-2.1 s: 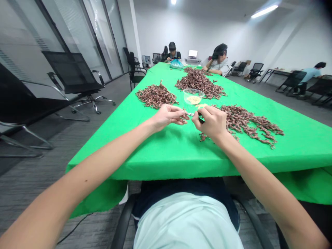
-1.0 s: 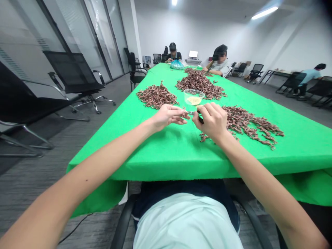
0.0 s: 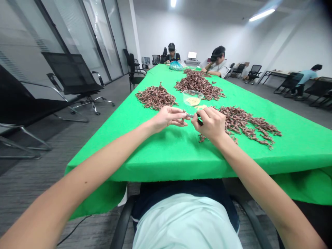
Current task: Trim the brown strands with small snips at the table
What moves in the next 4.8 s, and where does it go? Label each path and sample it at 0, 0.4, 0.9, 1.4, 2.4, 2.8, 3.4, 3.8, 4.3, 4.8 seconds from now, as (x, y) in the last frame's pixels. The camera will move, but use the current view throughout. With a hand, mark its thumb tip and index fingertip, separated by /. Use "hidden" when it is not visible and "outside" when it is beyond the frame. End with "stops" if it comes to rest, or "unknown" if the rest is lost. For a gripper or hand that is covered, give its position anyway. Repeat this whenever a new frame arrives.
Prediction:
brown knotted strand: (186, 115) (187, 115) (186, 117) (185, 116) (188, 118) (187, 117) (182, 114) (181, 118) (182, 121) (182, 121)
left hand: (188, 116)/(188, 116) (189, 120)/(189, 116) (188, 123)/(189, 117) (189, 123)/(188, 118) (189, 122)/(189, 118) (189, 123)/(190, 119) (185, 119)/(187, 113) (183, 125)/(188, 117) (182, 129)/(188, 122) (182, 129)/(188, 123)
right hand: (195, 116)/(198, 119) (196, 116)/(197, 120) (196, 116)/(197, 123) (195, 116)/(196, 123) (196, 115)/(196, 121) (196, 116)/(198, 124) (197, 115)/(196, 121) (194, 117)/(194, 122) (193, 120)/(193, 126) (193, 120)/(193, 125)

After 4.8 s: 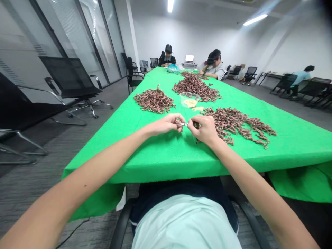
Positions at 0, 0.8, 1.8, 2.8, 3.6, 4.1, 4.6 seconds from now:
small black-handled snips: (194, 124) (194, 125) (197, 122) (200, 119) (200, 119) (212, 112) (222, 107)
brown knotted strand: (179, 123) (179, 124) (183, 121) (180, 118) (148, 70) hidden hidden
left hand: (179, 131)/(185, 124) (179, 132)/(185, 125) (186, 128)/(185, 122) (186, 123)/(182, 122) (159, 75)/(149, 73) (173, 105)/(171, 104) (203, 133)/(199, 130)
right hand: (189, 122)/(190, 127) (189, 123)/(193, 131) (193, 118)/(196, 127) (197, 115)/(197, 123) (197, 115)/(197, 123) (209, 107)/(206, 116) (230, 100)/(215, 112)

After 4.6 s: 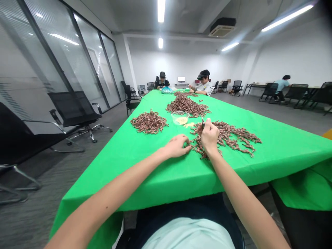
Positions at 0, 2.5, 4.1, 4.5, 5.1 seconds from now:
small black-handled snips: (204, 124) (196, 128) (197, 127) (196, 127) (239, 114)
right hand: (208, 119)/(200, 129) (193, 125)/(194, 129) (194, 125)/(194, 129) (195, 125)/(195, 128) (233, 114)/(230, 117)

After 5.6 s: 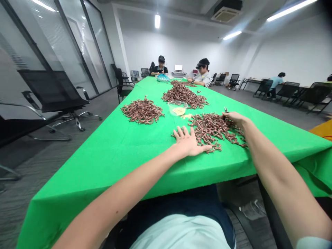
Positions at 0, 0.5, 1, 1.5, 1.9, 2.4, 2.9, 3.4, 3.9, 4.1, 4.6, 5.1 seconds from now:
small black-handled snips: (227, 113) (226, 117) (227, 116) (222, 121) (221, 122) (200, 114) (179, 121) (175, 127) (156, 141) (134, 154) stops
brown knotted strand: hidden hidden hidden hidden hidden hidden (162, 141) (157, 143) (151, 136) (145, 123) (147, 117) (156, 126)
small bunch of brown strands: hidden hidden hidden (202, 139) (193, 143) (181, 147) (171, 153) stops
left hand: (214, 147)/(191, 128) (216, 145)/(194, 129) (209, 143)/(192, 125) (212, 146)/(203, 127) (200, 150)/(194, 131) (184, 138)/(183, 126) (162, 144)/(160, 140) (158, 146)/(156, 139) (151, 140)/(150, 137) (151, 127)/(148, 123) (151, 121)/(149, 115) (161, 133)/(157, 127)
right hand: (220, 114)/(223, 119) (219, 118)/(219, 121) (221, 117)/(221, 119) (215, 122)/(217, 122) (215, 122)/(216, 124) (193, 113)/(193, 120) (175, 121)/(178, 129) (177, 126)/(179, 135) (157, 143)/(158, 137) (140, 156)/(145, 148) (153, 126)/(155, 125) (161, 129)/(158, 128)

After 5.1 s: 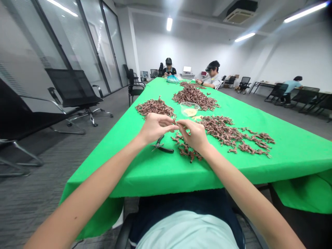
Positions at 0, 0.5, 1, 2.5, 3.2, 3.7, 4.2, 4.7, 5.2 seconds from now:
small black-handled snips: (162, 147) (162, 147) (162, 147) (162, 147) (162, 147) (162, 147) (162, 147) (159, 145) (154, 148)
brown knotted strand: (175, 123) (177, 126) (178, 125) (178, 129) (179, 128) (179, 128) (179, 129) (161, 109) (154, 108)
left hand: (181, 130)/(175, 125) (182, 134)/(178, 130) (182, 134)/(178, 129) (179, 135)/(178, 132) (183, 136)/(180, 132) (183, 137)/(180, 133) (185, 137)/(181, 134) (164, 107)/(161, 112) (155, 102)/(155, 107)
right hand: (180, 126)/(176, 125) (180, 129)/(178, 130) (181, 128)/(179, 129) (181, 131)/(181, 133) (182, 131)/(182, 132) (182, 131)/(182, 132) (182, 132)/(183, 135) (161, 152)/(160, 135) (154, 153)/(161, 146)

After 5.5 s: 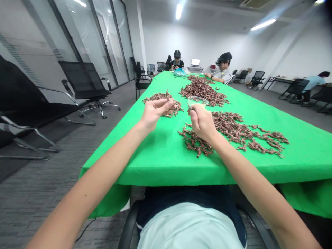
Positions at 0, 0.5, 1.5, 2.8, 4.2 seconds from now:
small black-handled snips: (190, 110) (192, 116) (189, 117) (192, 118) (194, 119)
brown knotted strand: (172, 102) (182, 111) (183, 110) (182, 111) (184, 115)
left hand: (174, 102)/(174, 103) (186, 117)/(187, 112) (187, 117)/(185, 111) (184, 114)/(182, 110) (184, 118)/(184, 115)
right hand: (190, 112)/(188, 115) (189, 119)/(191, 116) (186, 119)/(187, 122) (189, 119)/(192, 118) (189, 121)/(196, 120)

